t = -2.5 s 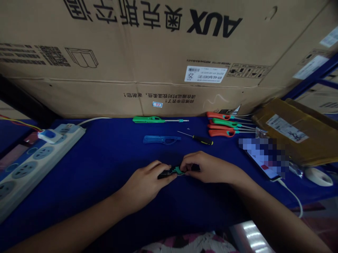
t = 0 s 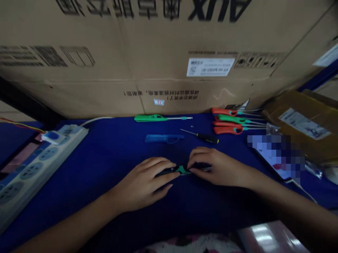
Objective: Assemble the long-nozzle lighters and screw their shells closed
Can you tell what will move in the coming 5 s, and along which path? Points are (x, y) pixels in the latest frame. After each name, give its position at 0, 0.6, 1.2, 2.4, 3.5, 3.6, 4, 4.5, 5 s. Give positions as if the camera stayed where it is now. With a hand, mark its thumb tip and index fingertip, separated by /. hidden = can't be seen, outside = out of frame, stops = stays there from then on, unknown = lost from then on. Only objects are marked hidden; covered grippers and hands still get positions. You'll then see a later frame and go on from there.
blue lighter shell cover: (164, 138) (164, 138) (164, 138) (164, 138) (170, 171) stops
left hand: (169, 183)/(179, 176) (170, 177)/(182, 175) (171, 179)/(182, 172) (156, 157)/(159, 153) (165, 177)/(168, 167) (165, 176)/(168, 168) (165, 178)/(169, 169) (164, 180)/(167, 169) (163, 176)/(167, 166)
right hand: (192, 171)/(188, 173) (193, 171)/(189, 172) (194, 166)/(190, 166) (196, 157)/(194, 152) (185, 175)/(180, 163) (184, 175)/(179, 164) (186, 176)/(180, 164) (183, 177)/(178, 166) (183, 176)/(178, 166)

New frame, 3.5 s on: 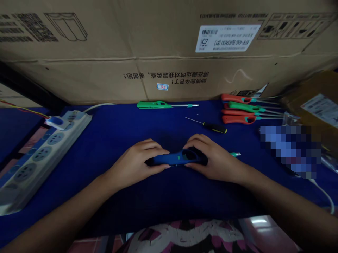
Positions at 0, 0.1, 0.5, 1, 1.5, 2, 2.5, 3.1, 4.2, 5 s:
blue long-nozzle lighter body: (181, 162) (180, 162) (182, 161) (181, 162) (179, 161) (179, 162) (178, 156) (177, 159) (177, 155) (169, 137)
blue lighter shell cover: (173, 158) (173, 159) (175, 159) (174, 160) (175, 159) (173, 162) (173, 156) (172, 159) (173, 154) (160, 139)
left hand: (168, 164)/(172, 154) (168, 164)/(171, 155) (168, 165)/(172, 156) (167, 166)/(170, 156) (165, 163)/(170, 153) (170, 167)/(172, 164) (163, 160)/(168, 158) (170, 156)/(172, 156) (166, 156)/(170, 155) (154, 135)/(155, 141)
right hand: (188, 163)/(184, 151) (188, 163)/(183, 152) (189, 164)/(184, 152) (186, 165)/(182, 154) (187, 164)/(181, 154) (184, 163)/(179, 157) (193, 156)/(192, 154) (188, 163)/(180, 149) (185, 159)/(182, 152) (214, 131)/(208, 128)

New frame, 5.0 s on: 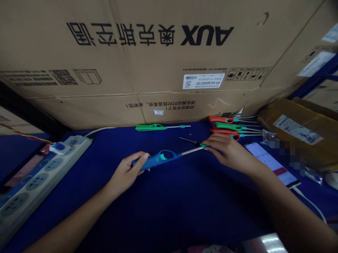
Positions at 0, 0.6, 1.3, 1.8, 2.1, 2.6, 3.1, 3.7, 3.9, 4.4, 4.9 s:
blue long-nozzle lighter body: (165, 157) (172, 166) (171, 168) (170, 171) (169, 169) (181, 155) (224, 131) (222, 133) (221, 132) (225, 133) (225, 133)
blue lighter shell cover: (157, 160) (166, 168) (165, 170) (164, 173) (163, 170) (177, 157) (221, 131) stops
green lighter shell base: (151, 129) (151, 129) (151, 129) (151, 129) (151, 129) (151, 129) (151, 128) (148, 136) (139, 150) (171, 184) (170, 183)
green lighter shell cover: (151, 126) (151, 126) (151, 126) (151, 126) (151, 126) (151, 126) (151, 126) (147, 134) (139, 148) (170, 180) (163, 170)
metal lighter nozzle with wires: (178, 126) (178, 126) (178, 126) (178, 126) (178, 126) (178, 126) (178, 127) (172, 129) (165, 137) hidden hidden
left hand: (151, 156)/(152, 161) (162, 170)/(159, 177) (162, 171)/(159, 177) (164, 172)/(157, 183) (163, 170)/(158, 177) (168, 155)/(171, 150) (152, 131)/(152, 123) (145, 139)/(146, 135) (137, 154)/(137, 149) (164, 189)/(168, 180) (158, 164)/(158, 153)
right hand: (205, 150)/(200, 147) (190, 168)/(185, 166) (188, 171)/(183, 169) (188, 172)/(184, 172) (184, 172)/(181, 168) (193, 154)/(187, 143) (231, 132)/(226, 125) (230, 135)/(224, 127) (224, 134)/(218, 124) (185, 187)/(179, 176) (190, 181)/(185, 168)

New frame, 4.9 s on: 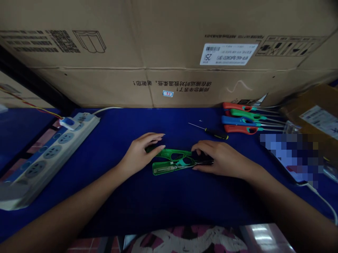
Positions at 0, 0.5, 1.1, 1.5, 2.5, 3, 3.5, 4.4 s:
green lighter shell base: (176, 166) (176, 166) (177, 156) (178, 156) (182, 171) stops
green lighter shell cover: (170, 153) (164, 146) (168, 144) stops
metal lighter nozzle with wires: hidden hidden hidden hidden (207, 151) (216, 156) (206, 157) (219, 163)
clear lighter fuel tank: (165, 169) (165, 169) hidden hidden (170, 155) (168, 156) (166, 152) (174, 158)
teal lighter trigger: (181, 163) (181, 163) hidden hidden (186, 154) (186, 157) (196, 144) hidden
left hand: (165, 147)/(165, 136) (166, 155)/(167, 144) (166, 163)/(172, 154) (167, 161)/(172, 152) (174, 179)/(174, 166) (168, 155)/(167, 154) (167, 153)/(168, 149) (172, 160)/(179, 157)
right hand: (196, 167)/(193, 153) (192, 167)/(192, 164) (192, 161)/(186, 149) (192, 162)/(188, 153) (195, 171)/(195, 160) (189, 157)/(192, 154) (202, 143)/(201, 143) (187, 162)/(184, 157)

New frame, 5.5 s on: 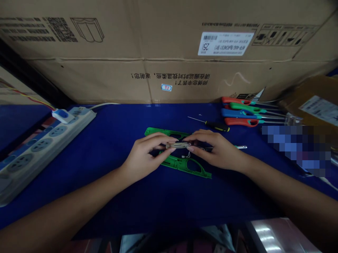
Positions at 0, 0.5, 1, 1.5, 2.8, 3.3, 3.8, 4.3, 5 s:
green lighter shell base: (184, 165) (183, 164) (179, 162) (183, 161) (177, 162) (181, 160) (180, 159) (180, 159) (182, 157)
metal lighter nozzle with wires: (226, 148) (226, 148) (227, 150) (202, 151) (230, 152) stops
clear lighter fuel tank: (178, 145) (183, 138) (176, 160) (174, 153) (177, 159) (180, 156) (177, 159) stops
left hand: (174, 149)/(178, 143) (170, 167)/(177, 137) (179, 163)/(181, 160) (174, 156)/(177, 151) (180, 165)/(183, 151) (178, 165)/(180, 155) (176, 165)/(178, 152) (173, 163)/(181, 155) (174, 163)/(183, 153)
right hand: (188, 148)/(183, 145) (191, 143)/(188, 141) (188, 162)/(184, 159) (194, 154)/(193, 153) (187, 161)/(183, 155) (189, 155)/(185, 158) (186, 162)/(180, 156) (185, 166)/(177, 156) (194, 154)/(189, 155)

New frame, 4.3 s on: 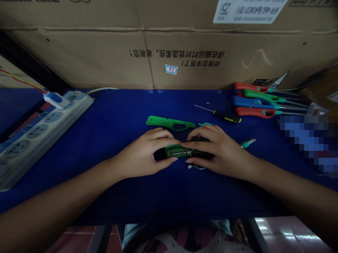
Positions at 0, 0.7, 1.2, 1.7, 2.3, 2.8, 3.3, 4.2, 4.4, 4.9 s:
green lighter shell base: (184, 151) (187, 149) (190, 151) (191, 154) (202, 158) stops
metal lighter nozzle with wires: (242, 145) (242, 145) (230, 146) (223, 145) (233, 160) stops
teal lighter trigger: (206, 125) (206, 125) (206, 125) (206, 125) (205, 126) (212, 129) (207, 140) (204, 144) (206, 149) (203, 152)
left hand: (176, 155)/(186, 147) (177, 155)/(188, 145) (178, 156)/(189, 153) (177, 157)/(184, 153) (190, 146)/(191, 146) (192, 152)/(198, 150) (192, 153)/(202, 152) (192, 152)/(198, 148) stops
right hand: (189, 159)/(181, 148) (201, 146)/(195, 147) (204, 147)/(205, 151) (201, 142)/(200, 145) (208, 128)/(208, 126) (215, 134)/(219, 136) (211, 144)/(216, 142) (204, 150)/(201, 147) (205, 155)/(204, 155) (199, 153)/(196, 155)

